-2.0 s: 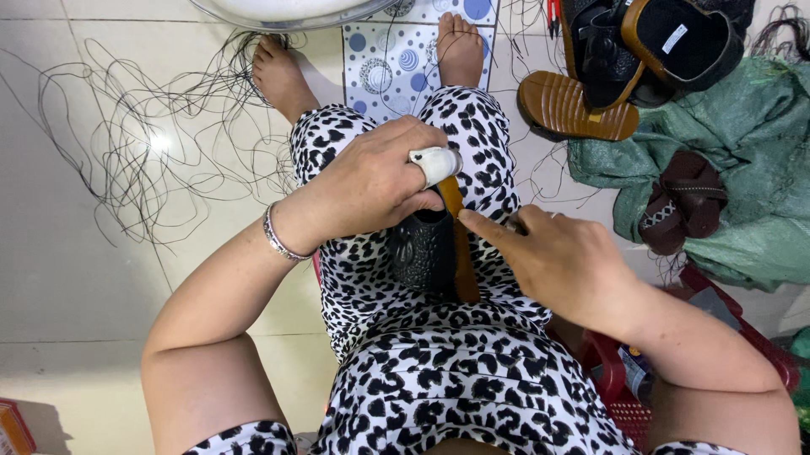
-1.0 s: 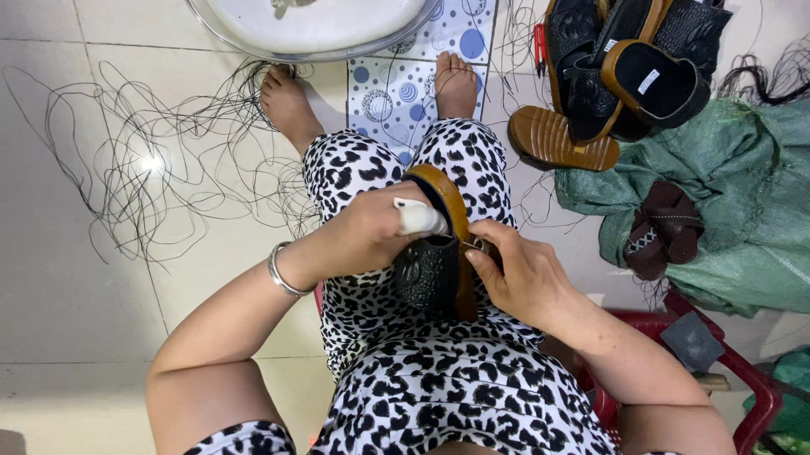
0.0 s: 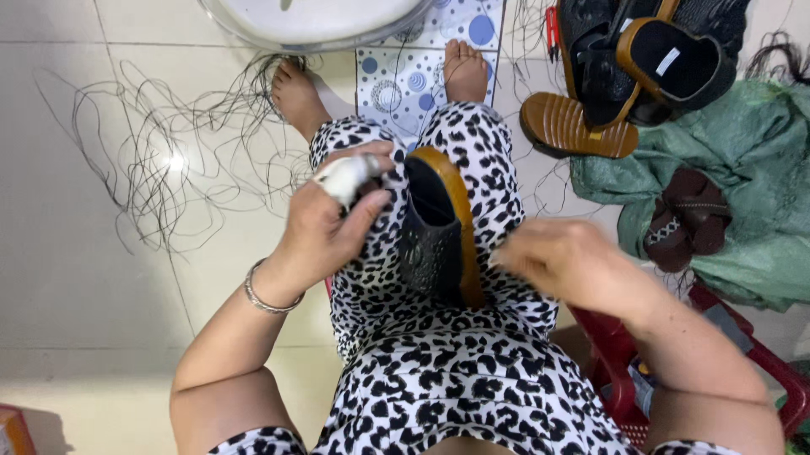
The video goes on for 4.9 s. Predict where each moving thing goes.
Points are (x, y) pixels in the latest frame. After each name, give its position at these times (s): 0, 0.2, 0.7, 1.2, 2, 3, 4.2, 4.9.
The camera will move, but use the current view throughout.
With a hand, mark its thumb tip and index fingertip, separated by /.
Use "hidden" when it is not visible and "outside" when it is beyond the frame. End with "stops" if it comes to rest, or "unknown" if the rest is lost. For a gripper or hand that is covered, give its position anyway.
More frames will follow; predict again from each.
stitching awl: (489, 229) (494, 228) (513, 235) (534, 243) hidden (476, 220) (468, 223) (473, 227)
black stitching thread: (427, 206) (432, 212) (429, 216) (491, 228) (432, 213) hidden (414, 214) hidden
left hand: (387, 193)/(391, 172) (398, 219)/(407, 203) (388, 278)/(371, 291) (365, 20)/(393, 8) (104, 150)/(91, 136) (451, 200)/(429, 159) (381, 222)/(373, 234) (415, 229)/(423, 220)
right hand: (500, 260)/(510, 269) (499, 230)/(516, 227) (783, 95)/(777, 99) (504, 248)/(495, 248) (650, 161)/(654, 112) (466, 232)/(466, 203) (467, 231)/(471, 211) (468, 232)/(465, 214)

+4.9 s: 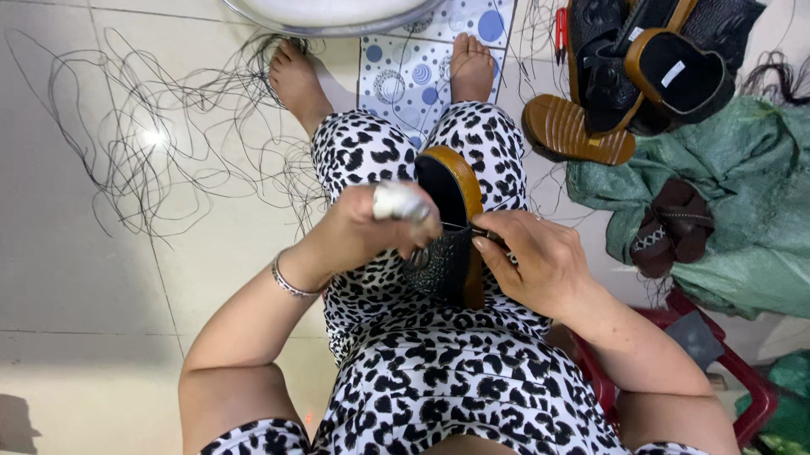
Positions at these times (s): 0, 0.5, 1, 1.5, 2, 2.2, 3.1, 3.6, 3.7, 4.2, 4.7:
stitching awl: (485, 234) (492, 235) (500, 237) (473, 226) (492, 236) (492, 237) (572, 243) (565, 249) (564, 251) (524, 237) hidden
black stitching thread: hidden hidden hidden hidden hidden hidden (402, 204) (434, 219) (439, 219) (490, 239) (388, 219)
left hand: (430, 237)/(439, 227) (420, 229)/(432, 204) (401, 220)/(392, 203) (439, 236)/(427, 222) (431, 244)/(437, 239) (445, 228)/(438, 235) (380, 201)/(380, 172) (374, 200)/(373, 174) (373, 199)/(372, 175) (358, 199)/(355, 177) (353, 211)/(351, 193)
right hand: (478, 239)/(478, 220) (610, 240)/(581, 208) (513, 250)/(507, 241) (479, 240)/(479, 229) (483, 241)/(489, 223) (478, 243)/(485, 222) (545, 222)/(536, 211) (549, 222)/(534, 216) (533, 232)/(528, 215) (512, 235)/(503, 211) (514, 243)/(498, 238)

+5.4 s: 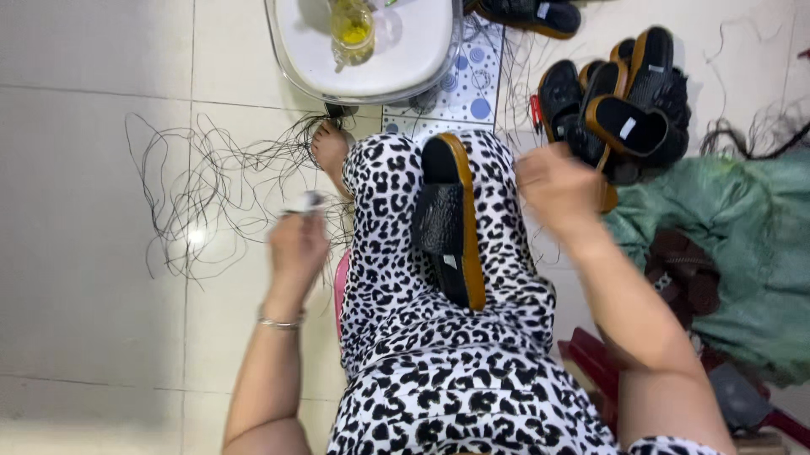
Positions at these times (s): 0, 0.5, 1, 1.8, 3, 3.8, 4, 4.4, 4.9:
black slide sandal with tan sole: (449, 220) (449, 221) (444, 210) (443, 191) stops
stitching awl: hidden hidden (506, 195) (497, 199) (467, 198) (518, 192) (555, 188) hidden hidden
left hand: (317, 216)/(316, 227) (421, 206)/(413, 209) (434, 180)/(413, 181) (415, 167)/(417, 139) (426, 185)/(420, 166) (426, 182)/(436, 176) (405, 163)/(406, 146) (417, 186)/(425, 173) (415, 223)/(432, 224)
right hand: (534, 164)/(545, 164) (556, 170)/(559, 145) (493, 186)/(475, 211) (511, 214)/(484, 185) (473, 203)/(481, 198) (529, 200)/(507, 176) (534, 205)/(518, 186) (499, 202)/(489, 198) (655, 125)/(660, 109)

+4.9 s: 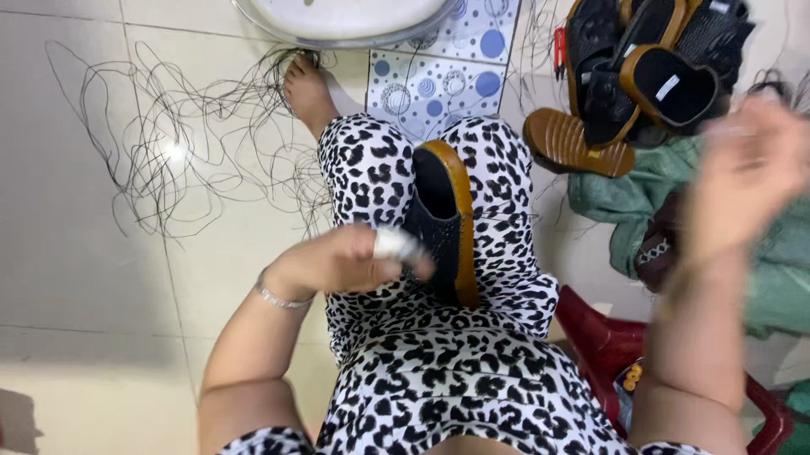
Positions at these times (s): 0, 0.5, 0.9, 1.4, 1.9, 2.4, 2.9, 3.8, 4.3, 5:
stitching awl: hidden hidden (559, 218) (512, 204) (454, 209) (460, 209) (461, 210) (467, 211) (537, 230) (561, 229)
black stitching thread: hidden hidden hidden (438, 210) hidden hidden hidden hidden (484, 208) (492, 208)
left hand: (403, 266)/(422, 266) (279, 13)/(301, 24) (460, 240)/(451, 209) (343, 153)/(339, 125) (451, 188)/(448, 155) (421, 257)/(419, 253) (428, 232)/(405, 236) (437, 215)/(439, 202) (436, 201)/(423, 200) (159, 100)/(129, 87)
right hand: (711, 138)/(724, 117) (561, 191)/(529, 238) (505, 217)/(500, 190) (509, 219)/(472, 198) (464, 212)/(474, 211) (474, 214)/(476, 207) (473, 215)/(472, 204) (508, 223)/(477, 201) (533, 197)/(523, 225) (564, 209)/(548, 217)

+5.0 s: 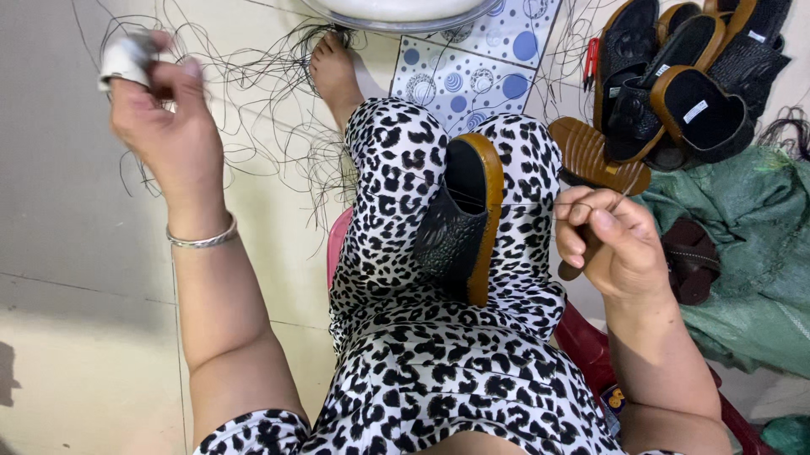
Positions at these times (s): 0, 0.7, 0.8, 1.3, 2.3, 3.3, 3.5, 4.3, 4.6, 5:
stitching awl: (589, 238) (544, 290) (538, 284) (511, 255) hidden (605, 193) (558, 209) (506, 200) (500, 199) (517, 210)
black stitching thread: (525, 209) (524, 264) (504, 240) (501, 232) hidden (560, 174) (474, 211) hidden hidden hidden
left hand: (202, 61)/(174, 43) (451, 201)/(453, 178) (472, 229)/(475, 198) (477, 232)/(483, 206) (413, 217)/(429, 221) (340, 179)/(352, 165) (196, 127)/(188, 143) (489, 180)/(478, 147) (464, 237)/(427, 229) (463, 208)/(466, 214)
right hand: (595, 218)/(576, 224) (544, 275)/(513, 274) (515, 264)/(491, 243) (483, 236)/(481, 230) (755, 183)/(734, 184) (562, 213)/(570, 151) (557, 233)/(538, 194) (507, 209)/(511, 192) (509, 210)/(506, 183) (509, 216)/(507, 189)

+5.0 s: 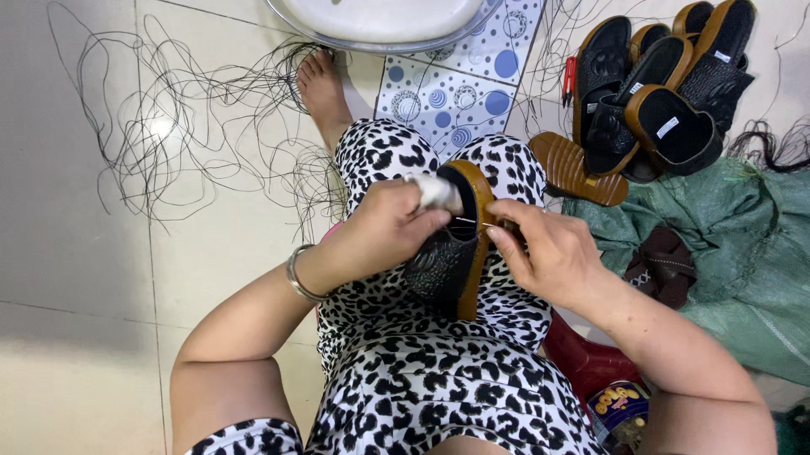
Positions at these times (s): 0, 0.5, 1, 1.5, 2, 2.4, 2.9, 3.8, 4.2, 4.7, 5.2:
stitching awl: (502, 227) (590, 231) (574, 261) (573, 254) (573, 249) (572, 243) (577, 248) (547, 224) (488, 214) (496, 222) (489, 218)
black stitching thread: hidden (509, 226) (507, 237) (493, 247) (498, 236) (504, 225) (518, 220) hidden hidden hidden hidden
left hand: (450, 228)/(453, 233) (468, 232)/(462, 209) (458, 209)/(454, 181) (456, 216)/(456, 194) (400, 251)/(380, 256) (222, 42)/(278, 54) (476, 247)/(475, 212) (477, 210)/(465, 190) (467, 207)/(475, 170) (490, 240)/(458, 246) (466, 232)/(454, 235)
right hand: (495, 233)/(492, 207) (567, 242)/(550, 217) (546, 263)/(540, 235) (495, 261)/(480, 250) unknown

